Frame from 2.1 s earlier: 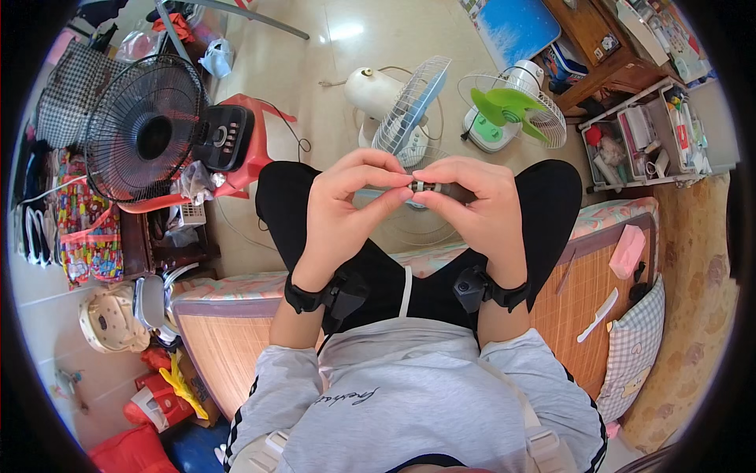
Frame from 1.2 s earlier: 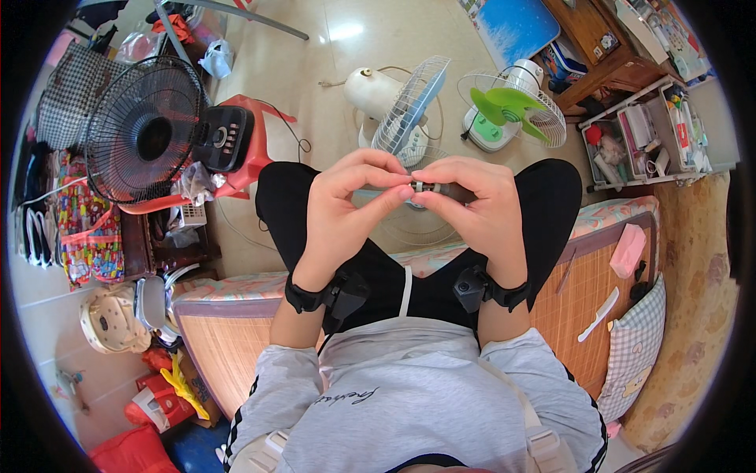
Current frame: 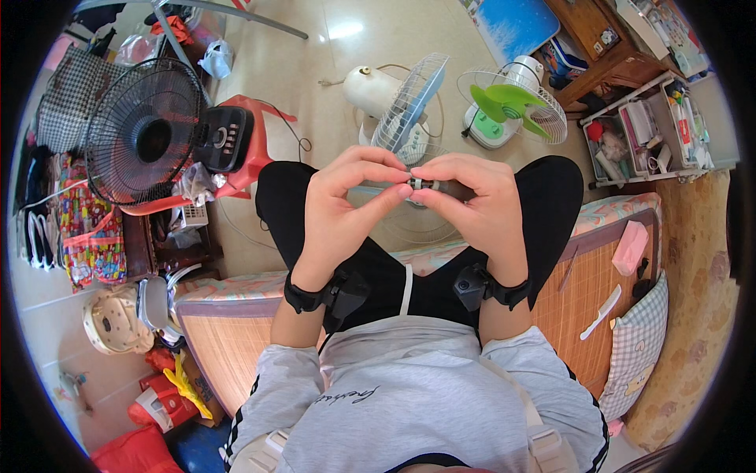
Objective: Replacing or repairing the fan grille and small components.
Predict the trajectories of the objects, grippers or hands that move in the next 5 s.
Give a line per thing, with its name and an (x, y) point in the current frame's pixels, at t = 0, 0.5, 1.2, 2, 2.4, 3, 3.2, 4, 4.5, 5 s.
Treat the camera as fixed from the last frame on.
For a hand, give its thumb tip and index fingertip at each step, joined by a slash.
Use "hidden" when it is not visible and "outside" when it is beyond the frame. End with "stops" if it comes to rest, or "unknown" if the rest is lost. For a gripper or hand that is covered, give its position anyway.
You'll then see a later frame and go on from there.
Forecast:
left hand: (403, 192)/(402, 177) (400, 194)/(400, 180) (400, 200)/(404, 185) (393, 203)/(403, 188) (387, 198)/(398, 180) (385, 187)/(395, 173) (397, 189)/(398, 176) stops
right hand: (420, 196)/(423, 174) (418, 197)/(421, 176) (419, 199)/(422, 178) (418, 196)/(421, 175) (418, 196)/(421, 175) (419, 195)/(422, 175) (415, 200)/(419, 176) (418, 197)/(417, 175) (406, 203)/(429, 181) (406, 203)/(428, 182)

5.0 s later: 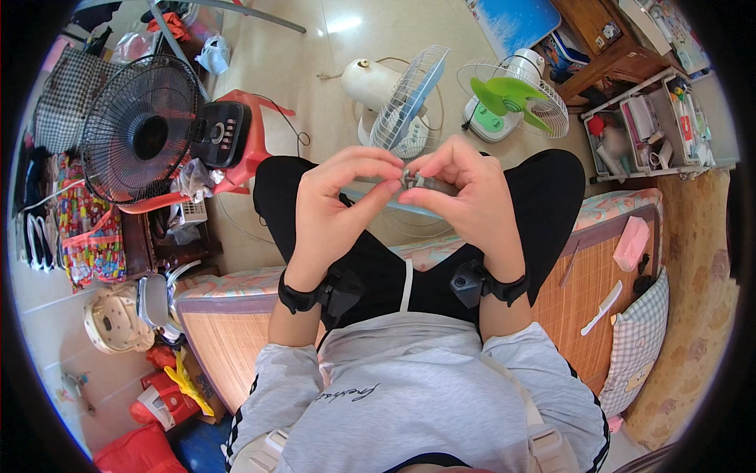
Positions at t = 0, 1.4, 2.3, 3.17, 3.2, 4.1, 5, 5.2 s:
pale blue-grey plastic fan rim ring: (411, 183) (408, 187) (415, 178) (419, 178) (419, 178) (417, 175) (402, 237) (401, 232)
left hand: (396, 188)/(397, 174) (402, 200)/(398, 182) (398, 182)/(398, 169) (400, 206)/(412, 182) (399, 210)/(414, 185) (403, 194)/(414, 163) (388, 260)/(379, 226) (408, 237)/(378, 216)
right hand: (407, 197)/(429, 175) (425, 198)/(420, 178) (425, 185)/(420, 165) (432, 184)/(431, 167) (432, 183)/(432, 166) (431, 180)/(430, 162) (439, 267)/(442, 243) (427, 268)/(426, 246)

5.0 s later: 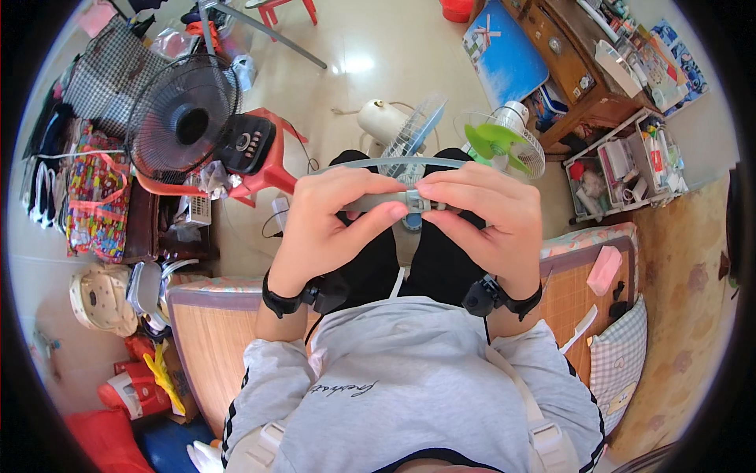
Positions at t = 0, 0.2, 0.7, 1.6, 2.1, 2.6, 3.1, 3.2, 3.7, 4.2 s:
pale blue-grey plastic fan rim ring: (411, 195) (412, 188) (414, 153) (408, 218) (403, 218) (473, 224) (434, 226) (430, 228) (437, 224) (446, 223)
left hand: (400, 213)/(397, 191) (415, 194)/(396, 187) (404, 158)/(398, 150) (376, 298)/(380, 287) (339, 216)/(337, 203) (361, 264)/(361, 245) (350, 244)/(350, 218) (343, 242)/(344, 214) (332, 240)/(333, 217) (334, 233)/(335, 212)
right hand: (432, 216)/(435, 192) (426, 208)/(427, 186) (431, 149)/(424, 129) (461, 285)/(456, 281) (471, 268)/(467, 250) (449, 296)/(428, 284) (417, 302)/(389, 290) (406, 305)/(380, 293) (401, 285)/(383, 268) (404, 281)/(390, 270)

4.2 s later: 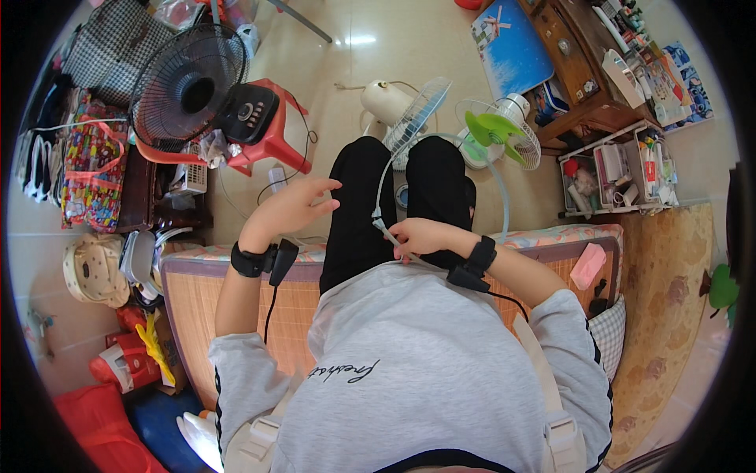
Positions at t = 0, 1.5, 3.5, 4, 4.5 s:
pale blue-grey plastic fan rim ring: (442, 203) (411, 177) stops
left hand: (336, 205)/(338, 185) (335, 178)/(336, 165) unknown
right hand: (398, 255)/(385, 244) (480, 229)/(469, 224) unknown

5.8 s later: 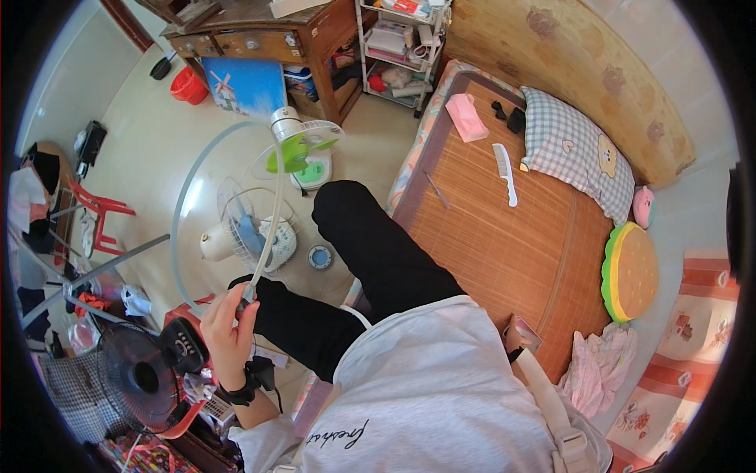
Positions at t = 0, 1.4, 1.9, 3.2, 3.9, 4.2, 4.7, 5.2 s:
pale blue-grey plastic fan rim ring: (229, 213) (239, 228) (236, 235) (307, 349) (247, 362) (245, 339) (236, 307) (254, 332)
smartphone: (524, 333) (531, 288) (535, 302) hidden hidden hidden hidden hidden
left hand: (253, 306)/(243, 289) (245, 307)/(234, 288) (245, 309)/(233, 291) (199, 405)/(217, 387) (235, 447)/(249, 435) (231, 427)/(247, 417) (227, 390)/(241, 386) (239, 414)/(252, 405)
right hand: (505, 333)/(528, 336) (519, 300)/(552, 294) (521, 306)/(548, 294) (332, 124)/(322, 127) (352, 231)/(355, 235) (366, 242)/(369, 242) (372, 255)/(377, 259) (368, 246)/(368, 241)

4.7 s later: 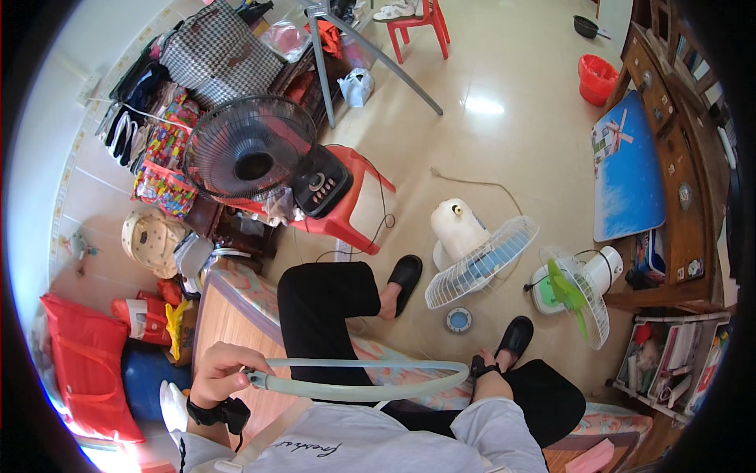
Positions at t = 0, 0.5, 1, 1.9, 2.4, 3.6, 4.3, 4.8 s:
pale blue-grey plastic fan rim ring: (360, 380) (336, 397) (324, 427) (385, 393) (389, 402) (350, 380) (327, 373) (398, 300)
white fan front grille with blue hub: (458, 319) (459, 311) (460, 318) (423, 423) (351, 441) (371, 366) (350, 394) (398, 325)
left hand: (248, 381)/(266, 373) (229, 392)/(251, 384) (225, 418)/(248, 410) (334, 329)/(352, 332) (354, 323)/(373, 324) (354, 325)/(342, 309) (284, 367)/(290, 330) (308, 279)/(333, 277)
right hand: (479, 349)/(475, 351) (488, 351)/(493, 349) (509, 316)/(513, 313) (541, 396)/(547, 384) (496, 416)/(505, 387) (392, 443)/(401, 408) (448, 333)/(415, 332) (513, 319)/(501, 339)

